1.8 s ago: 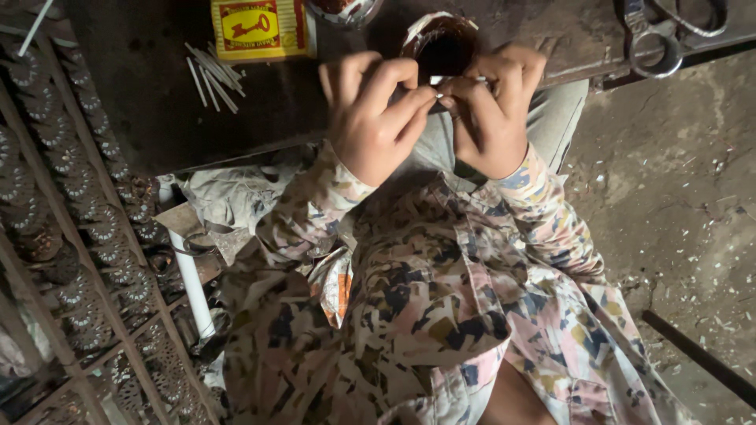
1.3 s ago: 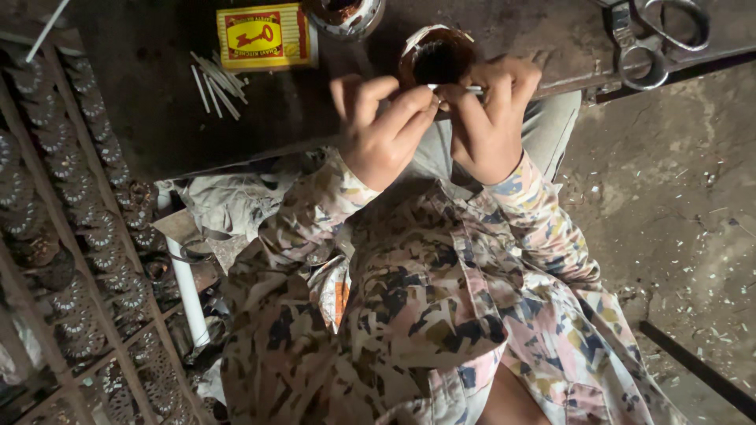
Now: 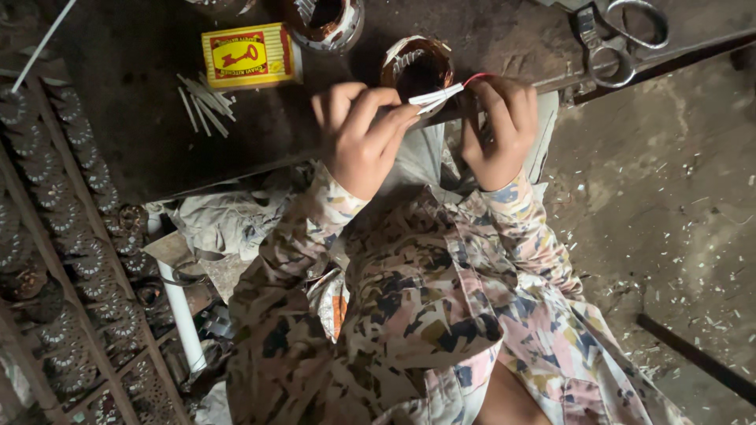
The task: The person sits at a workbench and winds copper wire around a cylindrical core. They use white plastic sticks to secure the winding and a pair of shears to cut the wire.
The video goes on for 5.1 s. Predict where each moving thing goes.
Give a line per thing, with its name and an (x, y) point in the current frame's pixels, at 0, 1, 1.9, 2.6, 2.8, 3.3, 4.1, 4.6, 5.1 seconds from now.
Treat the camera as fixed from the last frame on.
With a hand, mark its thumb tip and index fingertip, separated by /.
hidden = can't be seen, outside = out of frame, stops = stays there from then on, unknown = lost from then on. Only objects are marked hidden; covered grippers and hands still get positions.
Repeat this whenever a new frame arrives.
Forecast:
copper-wound stator with white sleeves and red leads: (418, 73) (420, 68) (420, 71) (427, 67) (430, 66) (431, 67) (430, 67) (438, 64) (434, 58)
left hand: (412, 120)/(413, 107) (408, 111)/(410, 100) (391, 105)/(393, 95) (428, 113)/(424, 96) (425, 114)/(422, 97) (410, 66)/(395, 47) (422, 24)/(420, 13) (452, 93)/(442, 62) (454, 97)/(444, 65)
right hand: (473, 105)/(479, 82) (466, 103)/(468, 93) (468, 97)/(479, 86) (472, 78)/(465, 71) (472, 87)/(462, 78) (485, 110)/(451, 93) (449, 45)/(444, 28) (481, 59)/(479, 39) (442, 52)/(441, 9)

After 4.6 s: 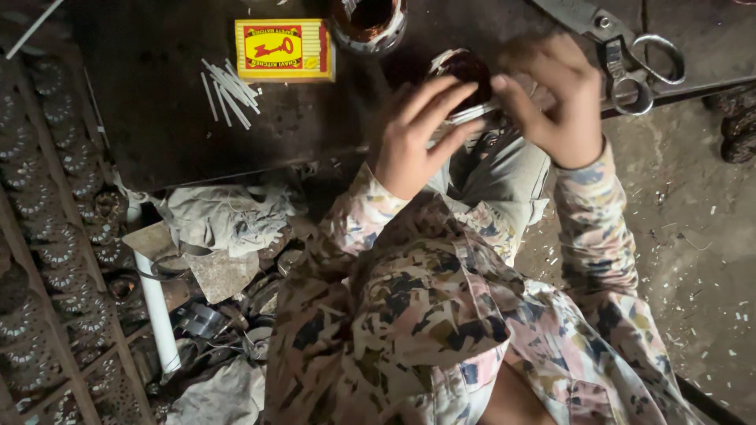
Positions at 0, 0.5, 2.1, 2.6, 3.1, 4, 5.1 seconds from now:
copper-wound stator with white sleeves and red leads: (459, 85) (457, 78) hidden (107, 28) (139, 63) stops
copper-wound stator core: (367, 20) (367, 20) (367, 20) (364, 3) (414, 69) (422, 94) (420, 95)
right hand: (499, 85)/(499, 67) (466, 75)/(468, 35) (294, 84)/(290, 68) outside (434, 57)/(421, 32) (470, 138)/(473, 132) (503, 203)/(510, 201)

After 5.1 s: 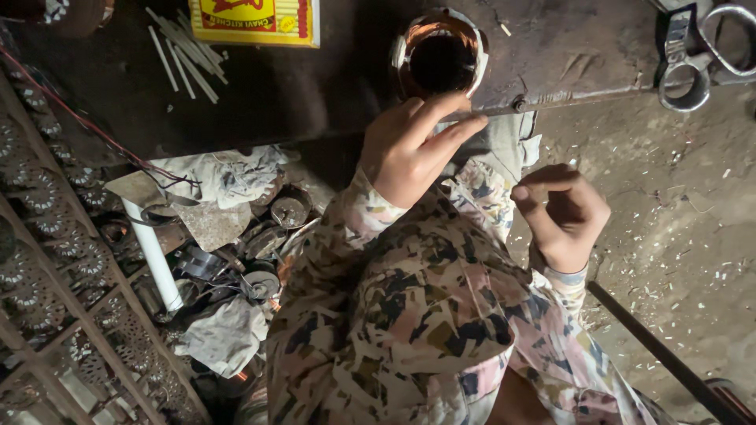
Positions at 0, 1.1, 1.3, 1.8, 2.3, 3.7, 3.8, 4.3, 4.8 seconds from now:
left hand: (459, 133)/(481, 114) (462, 107)/(471, 100) (457, 105)/(470, 94) (473, 104)/(469, 91) (466, 110)/(464, 101) stops
right hand: (521, 190)/(529, 189) (534, 140)/(546, 119) (482, 114)/(488, 101) (492, 125)/(500, 96) (514, 131)/(517, 125) (485, 115)/(499, 103) (509, 116)/(514, 104) (476, 123)/(488, 103) (560, 117)/(556, 113)

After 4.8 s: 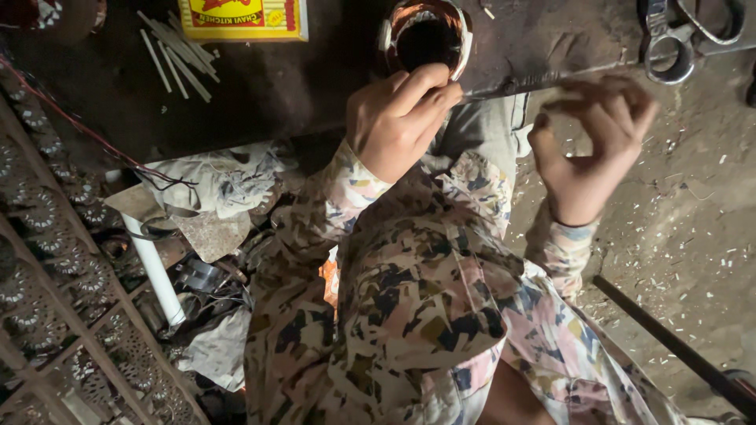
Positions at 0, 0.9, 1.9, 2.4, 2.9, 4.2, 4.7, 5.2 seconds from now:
left hand: (456, 98)/(453, 89) (452, 100)/(454, 88) (449, 99)/(455, 90) (455, 95)/(456, 85) (459, 201)/(466, 188) (344, 89)/(338, 82) (390, 105)/(387, 89) (408, 137)/(402, 112)
right hand: (552, 103)/(548, 100) (539, 110)/(554, 89) (482, 117)/(498, 83) (559, 82)/(578, 65) (495, 115)/(495, 116) (593, 85)/(593, 79) unknown

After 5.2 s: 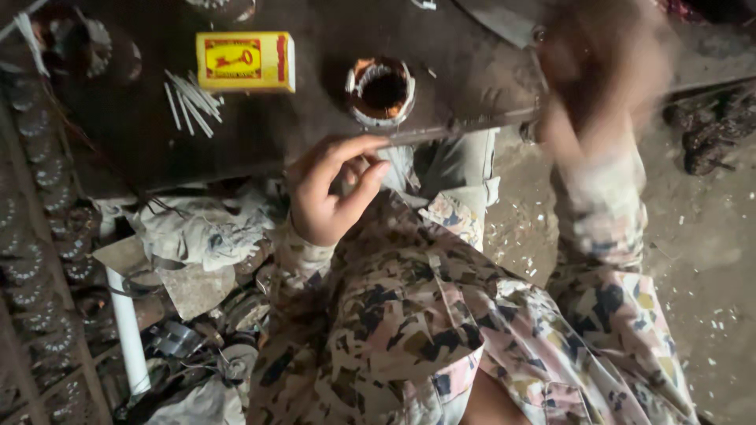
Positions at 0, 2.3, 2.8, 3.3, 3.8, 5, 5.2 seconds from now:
copper-wound stator core: (380, 92) hidden (396, 134) stops
short red lead wire: hidden (472, 205) (429, 205) (383, 188) (372, 191) stops

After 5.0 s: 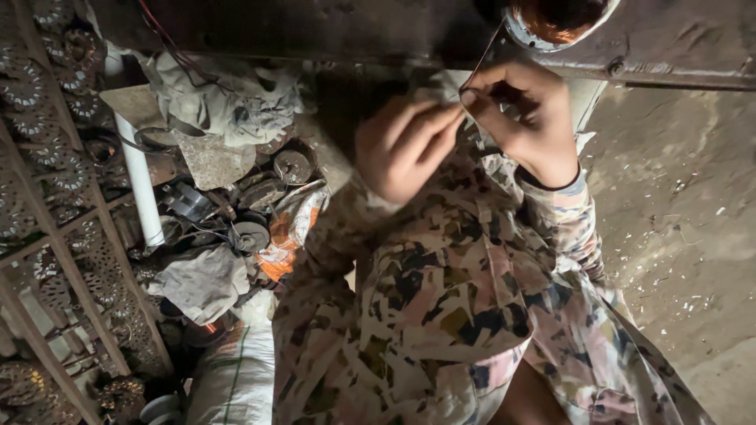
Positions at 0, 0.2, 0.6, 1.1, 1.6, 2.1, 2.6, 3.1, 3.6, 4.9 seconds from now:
short red lead wire: (463, 94) (465, 89) (480, 92) (478, 90) (479, 91) (478, 92) (473, 99) (481, 100) stops
left hand: (493, 83)/(486, 64) (480, 55)/(480, 33) (507, 84)/(503, 62) (497, 71)/(493, 55) (491, 67)/(486, 52) (484, 73)/(475, 56) (485, 99)/(479, 83) (499, 112)/(491, 101) (477, 120)/(469, 106) (477, 101)/(472, 84)
right hand: (458, 86)/(461, 74) (460, 94)/(462, 82) (468, 95)/(470, 83) (479, 104)/(481, 95) (480, 101)/(481, 98) (476, 99)/(474, 92) (475, 105)/(474, 97) (483, 106)/(482, 99) (481, 105)/(482, 96) (487, 113)/(489, 108)

